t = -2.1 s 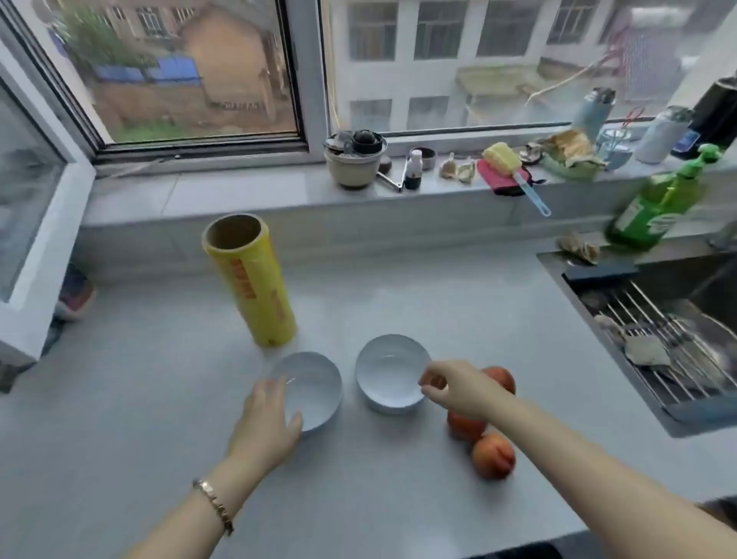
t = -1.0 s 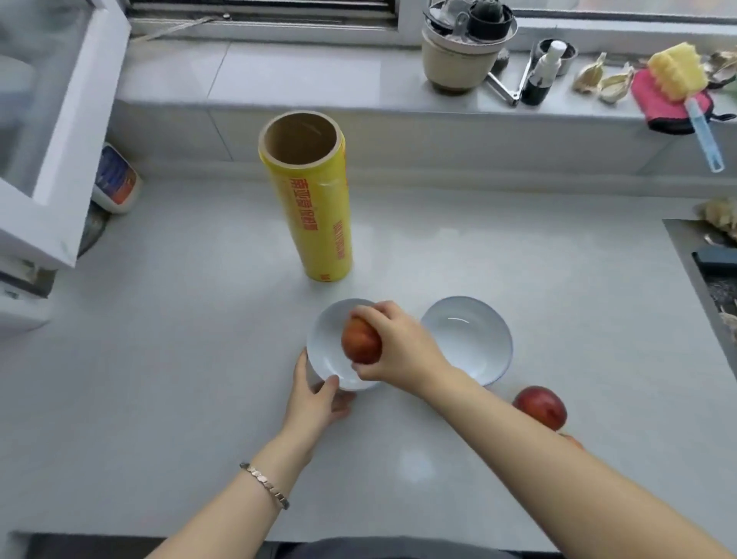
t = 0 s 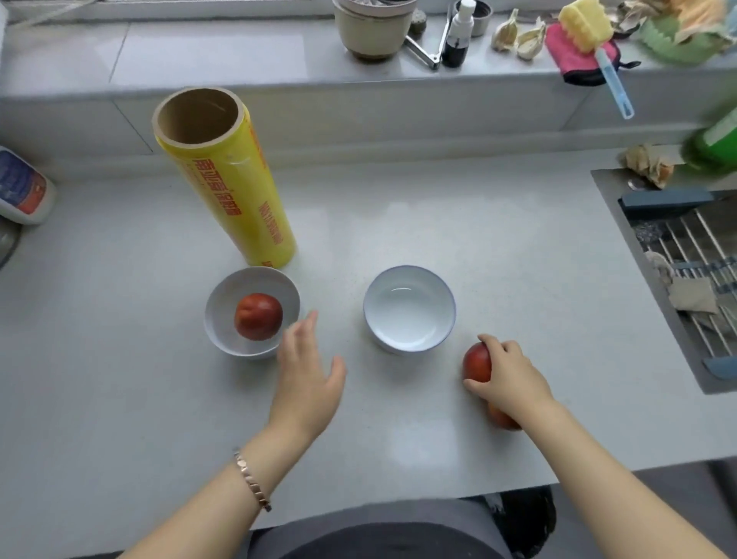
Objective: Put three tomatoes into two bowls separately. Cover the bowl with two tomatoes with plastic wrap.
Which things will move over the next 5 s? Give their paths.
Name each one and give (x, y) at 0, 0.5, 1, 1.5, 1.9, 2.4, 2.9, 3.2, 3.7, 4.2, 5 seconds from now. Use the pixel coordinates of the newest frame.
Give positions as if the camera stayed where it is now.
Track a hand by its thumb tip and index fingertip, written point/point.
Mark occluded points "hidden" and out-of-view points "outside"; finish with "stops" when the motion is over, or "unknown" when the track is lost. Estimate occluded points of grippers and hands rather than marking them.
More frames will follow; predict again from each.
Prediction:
yellow plastic wrap roll: (230, 182) (230, 182) (230, 182) (230, 182) (230, 182) (230, 182) (230, 182) (230, 182) (230, 182) (231, 182) (363, 300)
white bowl: (409, 309) (399, 314) (387, 341) (387, 341) (387, 341) (387, 341) (387, 341) (387, 341) (388, 342) (407, 354) (407, 354)
dark red tomato: (480, 363) (433, 313) (369, 348) (368, 345) (367, 342) (371, 345) (371, 346) (370, 347) (381, 356) stops
orange-red tomato: (503, 416) (503, 416) (503, 416) (496, 392) (395, 342) (394, 344) (398, 344) (394, 345) (415, 343) stops
left hand: (340, 352)/(314, 310) (367, 336)/(370, 313) (364, 360)/(355, 307) (377, 358)/(370, 319) (380, 350)/(368, 319) (373, 363)/(370, 316) (374, 366)/(369, 320) (378, 371)/(368, 320) (314, 325)/(300, 282) (271, 181)/(188, 151) (391, 288)/(372, 239)
right hand: (465, 377)/(478, 336) (415, 340)/(423, 284) (388, 370)/(381, 322) (475, 403)/(487, 363) (401, 356)/(398, 324) (392, 366)/(390, 315) (390, 370)/(391, 322) (390, 371)/(382, 316) (423, 368)/(413, 359) (401, 288)/(396, 268) (368, 328)/(370, 275)

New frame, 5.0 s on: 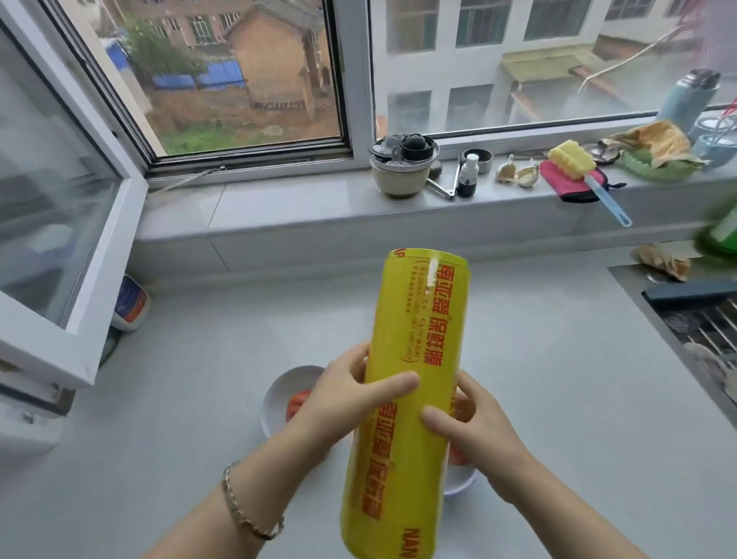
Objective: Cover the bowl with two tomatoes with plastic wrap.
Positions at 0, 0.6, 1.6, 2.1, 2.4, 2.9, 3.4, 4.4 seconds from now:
yellow plastic wrap roll: (407, 398) (396, 468) (383, 505) (395, 517) (385, 511) (384, 523) (379, 522) (363, 489)
left hand: (429, 388)/(411, 345) (428, 473)/(401, 409) (402, 505)/(387, 448) (413, 504)/(394, 452) (403, 495)/(384, 444) (406, 510)/(386, 451) (403, 497)/(380, 448) (396, 453)/(363, 427)
right hand: (412, 423)/(410, 376) (457, 377)/(458, 352) (441, 412)/(442, 420) (421, 403)/(407, 389) (429, 401)/(433, 380) (435, 400)/(426, 411) (435, 400)/(433, 411) (408, 461)/(425, 477)

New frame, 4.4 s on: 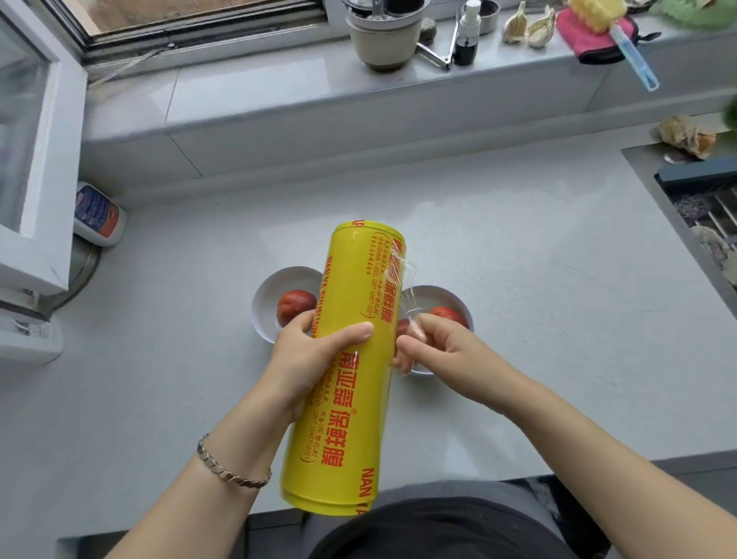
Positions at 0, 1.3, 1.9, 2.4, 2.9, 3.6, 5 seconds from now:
yellow plastic wrap roll: (348, 364) (343, 321) (353, 299) (360, 289) (369, 298) (383, 321) (382, 310)
left hand: (378, 330)/(349, 314) (353, 280)/(331, 284) (370, 302)/(339, 270) (368, 287)/(353, 269) (395, 334)/(333, 250) (384, 306)/(371, 295) (424, 316)/(348, 270)
right hand: (393, 339)/(409, 352) (376, 366)/(405, 377) (390, 335)/(389, 340) (418, 329)/(426, 333) (444, 327)/(439, 345) (455, 281)/(449, 299) (490, 305)/(483, 319)

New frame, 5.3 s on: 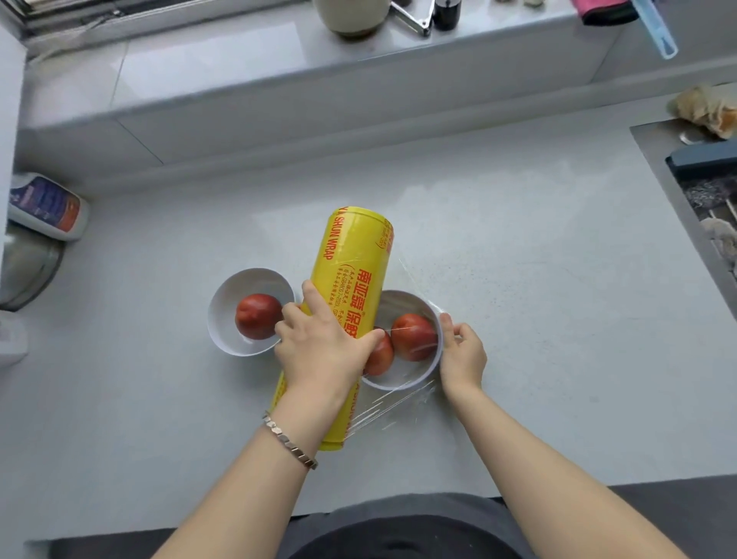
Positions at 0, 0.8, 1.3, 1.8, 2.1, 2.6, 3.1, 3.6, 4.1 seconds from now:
yellow plastic wrap roll: (337, 325) (317, 326) (334, 341) (325, 370) (292, 360) (288, 360) (307, 364) (290, 391) (285, 392)
white bowl: (400, 340) (378, 342) (395, 351) (420, 367) (387, 360) (391, 353) (440, 358) (414, 371) (414, 371)
left hand: (384, 327)/(300, 277) (343, 317)/(306, 285) (354, 337)/(317, 309) (354, 361)/(298, 332) (321, 350)/(262, 326) (305, 354)/(263, 336) (342, 361)/(273, 328) (322, 378)/(249, 353) (308, 307)/(322, 281)
right hand: (445, 313)/(443, 344) (423, 332)/(408, 336) (444, 346)/(435, 359) (472, 355)/(459, 365) (440, 347)/(429, 358) (442, 338)/(428, 349) (490, 341)/(480, 356) (431, 310)/(433, 286) (335, 294)/(341, 311)

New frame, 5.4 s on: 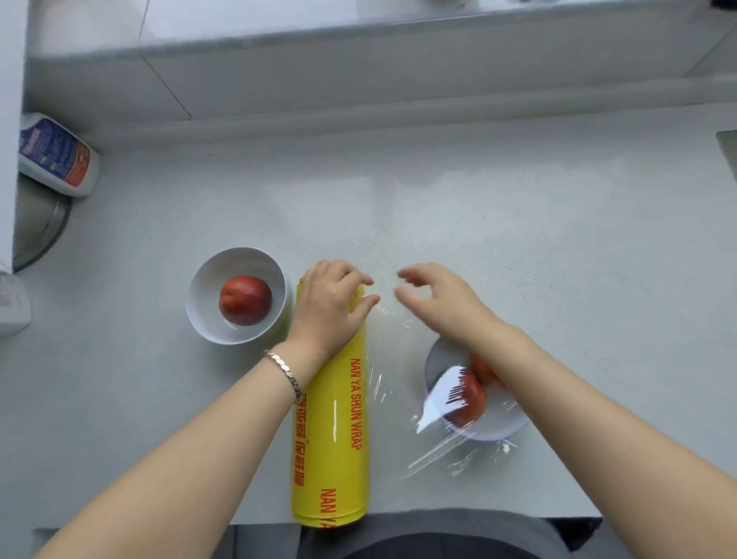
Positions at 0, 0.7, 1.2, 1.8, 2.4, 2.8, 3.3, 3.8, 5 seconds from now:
yellow plastic wrap roll: (330, 399) (342, 398) (348, 399) (346, 399) (348, 398) (348, 396) (346, 397) (349, 397) (348, 375)
left hand: (375, 294)/(364, 288) (376, 330)/(308, 280) (372, 332)/(316, 289) (368, 330)/(312, 289) (372, 332)/(314, 290) (371, 330)/(312, 288) (373, 331)/(311, 290) (371, 330)/(312, 289) (363, 355)/(329, 336)
right hand: (398, 281)/(396, 270) (380, 322)/(391, 335) (385, 323)/(393, 340) (409, 344)/(384, 350) (388, 349)/(406, 363) (403, 371)/(382, 372) (363, 382)/(377, 376) (381, 386)/(396, 399) (375, 398)/(385, 410)

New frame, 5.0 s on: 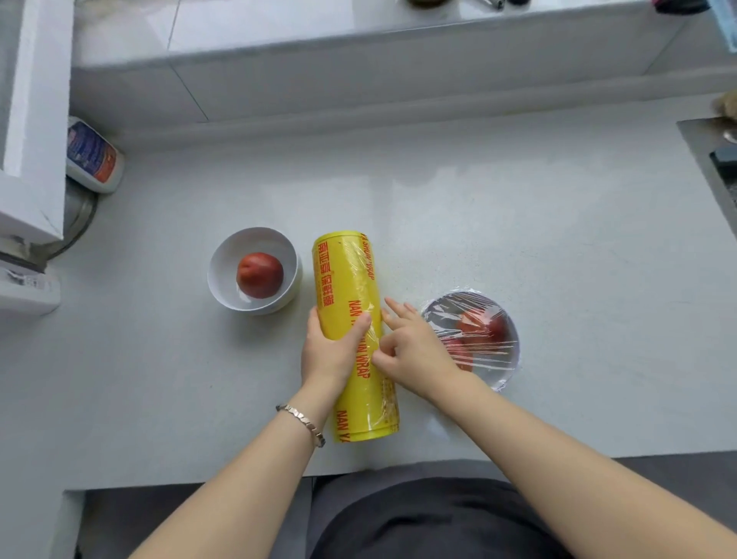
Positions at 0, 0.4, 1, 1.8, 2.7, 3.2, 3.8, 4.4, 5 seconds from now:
yellow plastic wrap roll: (355, 334) (353, 335) (350, 335) (350, 335) (350, 336) (353, 296) (356, 137) (348, 150) (348, 150)
white bowl: (470, 341) (470, 341) (470, 341) (470, 341) (470, 341) (470, 341) (465, 350) (453, 356) (419, 367)
left hand: (368, 313)/(336, 303) (365, 311)/(332, 302) (359, 312)/(329, 304) (362, 312)/(329, 303) (360, 312)/(326, 302) (366, 276)/(350, 271) (395, 173)/(323, 145) (396, 314)/(372, 306) (376, 320)/(382, 330)
right hand: (380, 352)/(389, 365) (407, 355)/(387, 366) (361, 385)/(385, 387) (409, 392)/(403, 384) (389, 421)/(414, 410) (361, 305)/(380, 271) (491, 298)/(478, 295) (496, 313)/(480, 320) (400, 323)/(386, 300)

